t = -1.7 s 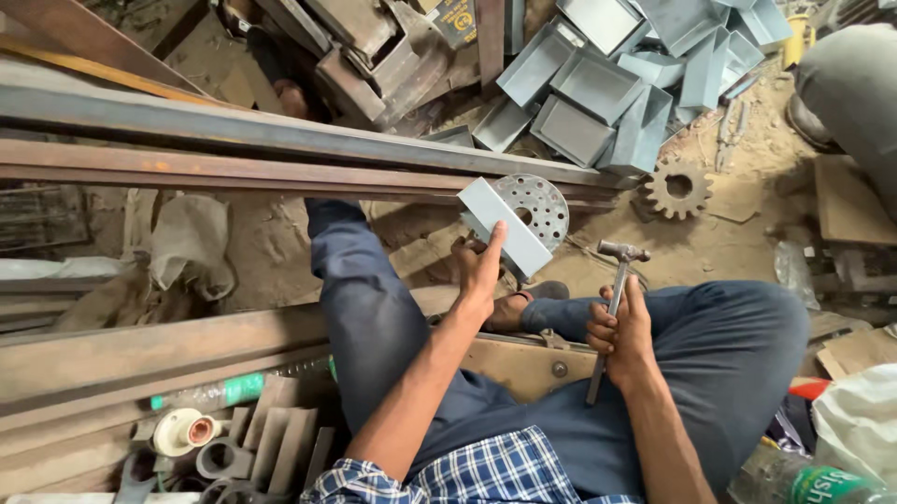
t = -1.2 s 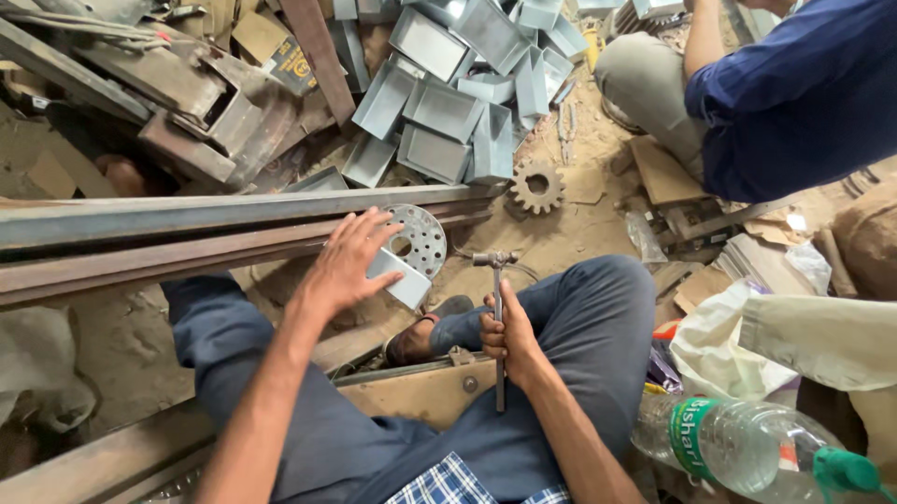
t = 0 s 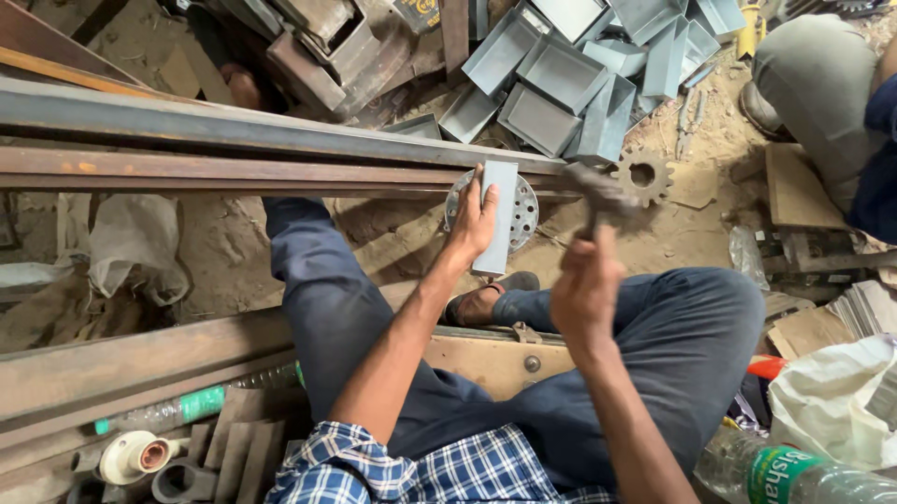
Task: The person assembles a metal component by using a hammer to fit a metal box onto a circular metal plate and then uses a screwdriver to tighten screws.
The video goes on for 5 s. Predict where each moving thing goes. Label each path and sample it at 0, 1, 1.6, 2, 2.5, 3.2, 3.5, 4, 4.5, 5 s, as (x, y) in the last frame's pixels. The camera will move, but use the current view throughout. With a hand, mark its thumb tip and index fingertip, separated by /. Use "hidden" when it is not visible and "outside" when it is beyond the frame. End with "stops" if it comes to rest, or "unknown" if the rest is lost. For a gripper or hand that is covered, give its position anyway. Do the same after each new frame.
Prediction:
grey sheet-metal box: (495, 217) (497, 215) (498, 228) (515, 216) (511, 208) (507, 202) (509, 200) (503, 204) (504, 200) (510, 197)
ball-peen hammer: (591, 231) (595, 257) (602, 264) (595, 265) (627, 234) (650, 232) (563, 227) (553, 228) (573, 218) (664, 229)
left hand: (493, 186)/(479, 164) (480, 187)/(475, 179) (492, 218)/(518, 219) (515, 245)/(506, 181) (511, 236)/(498, 148) (515, 224)/(493, 141) (518, 225)/(499, 146) (513, 225)/(496, 152) (517, 218)/(498, 153) (518, 216)/(498, 154)
right hand: (584, 246)/(595, 227) (597, 253)/(581, 267) (608, 253)/(591, 265) (604, 253)/(587, 264) (616, 240)/(609, 252) (626, 236)/(617, 249) (559, 232)/(570, 236) (568, 231)/(571, 237) (582, 236)/(584, 224) (615, 226)/(618, 212)

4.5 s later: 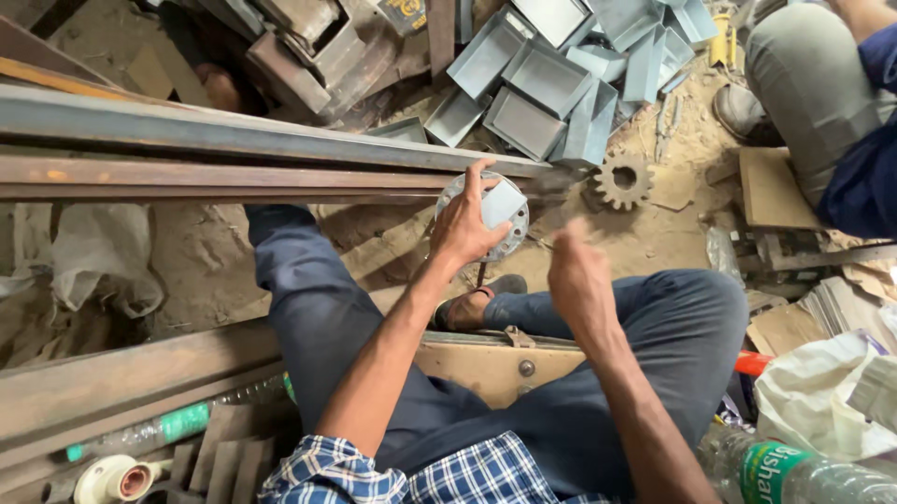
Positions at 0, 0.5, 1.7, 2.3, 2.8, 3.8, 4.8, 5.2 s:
grey sheet-metal box: (499, 204) (505, 200) (473, 187) (474, 191) (472, 190) (470, 197) (480, 241) (487, 247)
ball-peen hammer: (569, 221) (664, 232) (585, 257) (562, 244) (541, 247) (520, 261) (580, 289) (572, 286)
left hand: (512, 222)/(492, 156) (513, 220)/(493, 158) (490, 222)/(454, 187) (478, 215)/(459, 197) (466, 222)/(456, 198) (488, 236)/(488, 229) (483, 241)/(479, 241) (481, 240)/(482, 231)
right hand: (579, 239)/(580, 227) (615, 229)/(616, 215) (583, 252)/(569, 273) (552, 261)/(556, 260) (536, 273)/(546, 271) (521, 282)/(532, 282) (592, 270)/(574, 284) (582, 266)/(567, 282)

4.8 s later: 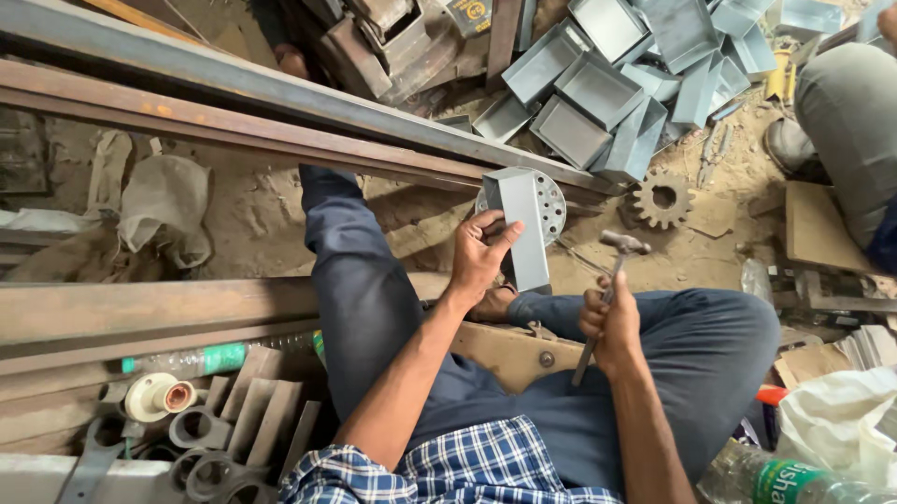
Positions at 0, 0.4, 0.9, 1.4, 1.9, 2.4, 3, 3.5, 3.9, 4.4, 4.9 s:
grey sheet-metal box: (519, 228) (524, 236) (523, 238) (527, 239) (519, 221) (508, 231) (525, 244) (524, 246) (534, 244) (526, 241) (509, 217)
ball-peen hammer: (607, 290) (599, 287) (595, 286) (596, 285) (588, 287) (600, 288) (595, 273) (550, 219) (595, 259) (607, 272) (602, 269)
left hand: (522, 227)/(517, 228) (519, 228)/(520, 220) (501, 219)/(511, 215) (505, 215)/(515, 212) (491, 213)/(504, 206) (485, 222)/(473, 223) (512, 237)/(461, 241) (515, 240)/(464, 247) (527, 241)/(501, 232) (543, 255)/(505, 222) (513, 246)/(520, 232)
right hand: (621, 273)/(602, 285) (611, 269)/(594, 283) (602, 269)/(588, 282) (604, 267)/(589, 280) (594, 272)/(580, 284) (609, 268)/(593, 284) (595, 268)/(583, 281) (546, 211)/(551, 204) (595, 255)/(585, 275) (615, 258)/(600, 270) (606, 257)/(595, 270)

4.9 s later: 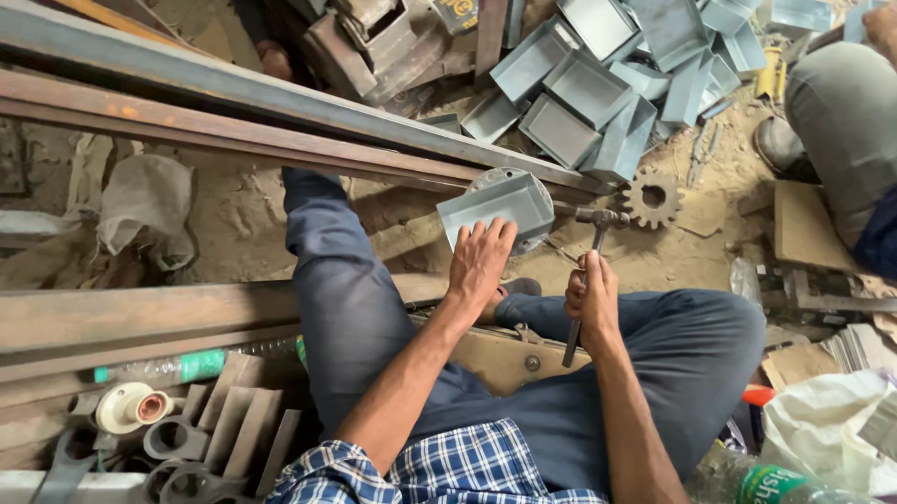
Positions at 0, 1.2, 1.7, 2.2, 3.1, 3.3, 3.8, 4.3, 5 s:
grey sheet-metal box: (495, 213) (523, 193) (502, 200) (502, 202) (489, 198) stops
ball-peen hammer: (589, 266) (623, 261) (644, 215) (599, 180) (569, 282) (558, 284) stops
left hand: (499, 242)/(506, 229) (492, 186)/(501, 149) (473, 209)/(474, 173) (471, 213)/(474, 177) (465, 209)/(454, 175) (463, 209)/(453, 174) (458, 209)/(448, 176) (463, 209)/(459, 177) (464, 207)/(468, 180)
right hand: (592, 254)/(581, 266) (613, 265)/(604, 273) (630, 227)/(622, 236) (589, 209)/(595, 213) (569, 277)/(552, 286) (559, 282)/(545, 286) stops

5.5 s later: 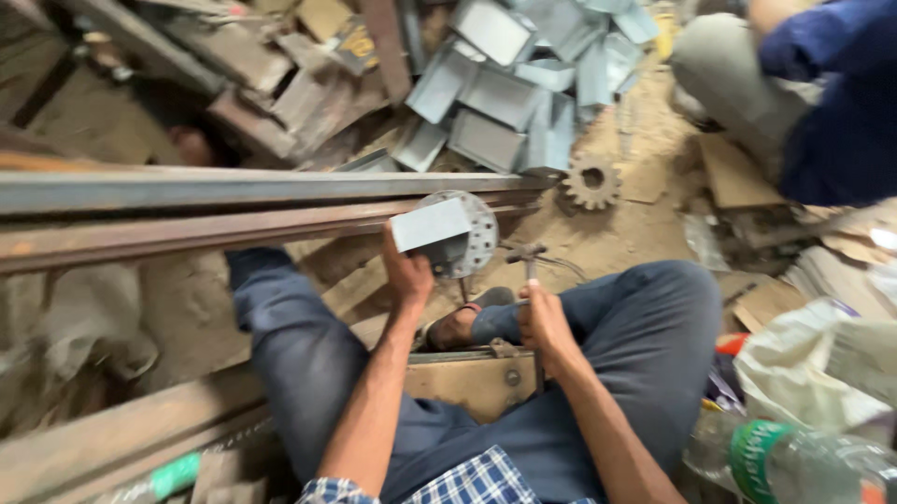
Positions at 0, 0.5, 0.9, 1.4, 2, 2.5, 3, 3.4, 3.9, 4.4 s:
grey sheet-metal box: (432, 231) (453, 215) (442, 228) (437, 229) (441, 223) (448, 223) (452, 216) (451, 213) stops
ball-peen hammer: (533, 291) (530, 296) (546, 273) (478, 232) (485, 229) (536, 279) (495, 297) (521, 344) stops
left hand: (414, 250)/(391, 222) (418, 239)/(409, 199) (444, 221)/(443, 198) (442, 221)/(444, 206) (447, 229)/(447, 206) (465, 235)/(457, 200) (454, 234)/(455, 190) (462, 239)/(456, 191) (466, 234)/(454, 188) (467, 229)/(455, 184)
right hand: (534, 288)/(522, 298) (535, 277)/(524, 289) (548, 267)/(537, 279) (517, 219)/(522, 221) (505, 231)/(512, 233) (535, 273)/(525, 282) (501, 313)/(507, 297) (550, 276)/(539, 262) outside outside

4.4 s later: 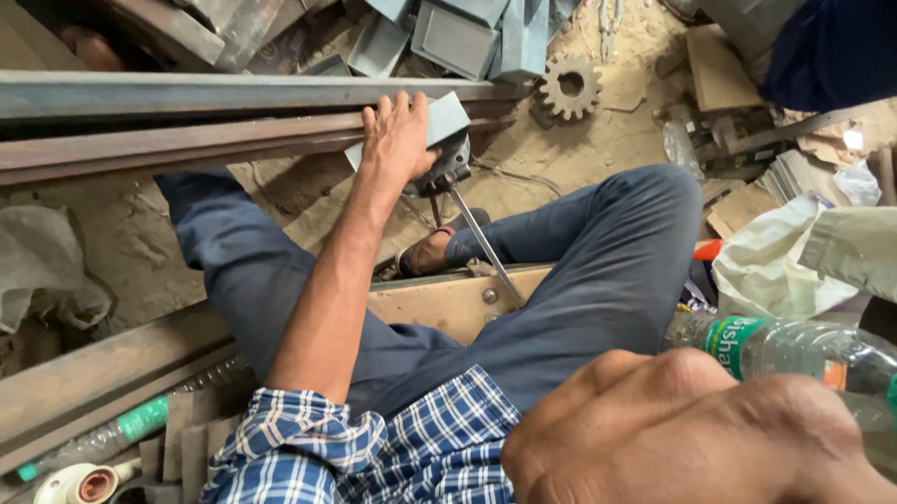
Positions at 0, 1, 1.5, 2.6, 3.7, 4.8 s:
grey sheet-metal box: (411, 134) (413, 133) (414, 145) (403, 166) (408, 158) (408, 167)
ball-peen hammer: (478, 234) (478, 234) (478, 234) (460, 218) (453, 220) (436, 237)
left hand: (433, 157)/(417, 106) (436, 156)/(420, 101) (440, 163)/(421, 112) (333, 171)/(338, 170) (373, 169)/(382, 164) (369, 176)/(373, 170)
right hand: outside/(610, 471) outside/(652, 472) (371, 244)/(395, 256) (461, 229)/(464, 231) (464, 225)/(465, 234) (454, 240)/(457, 215)

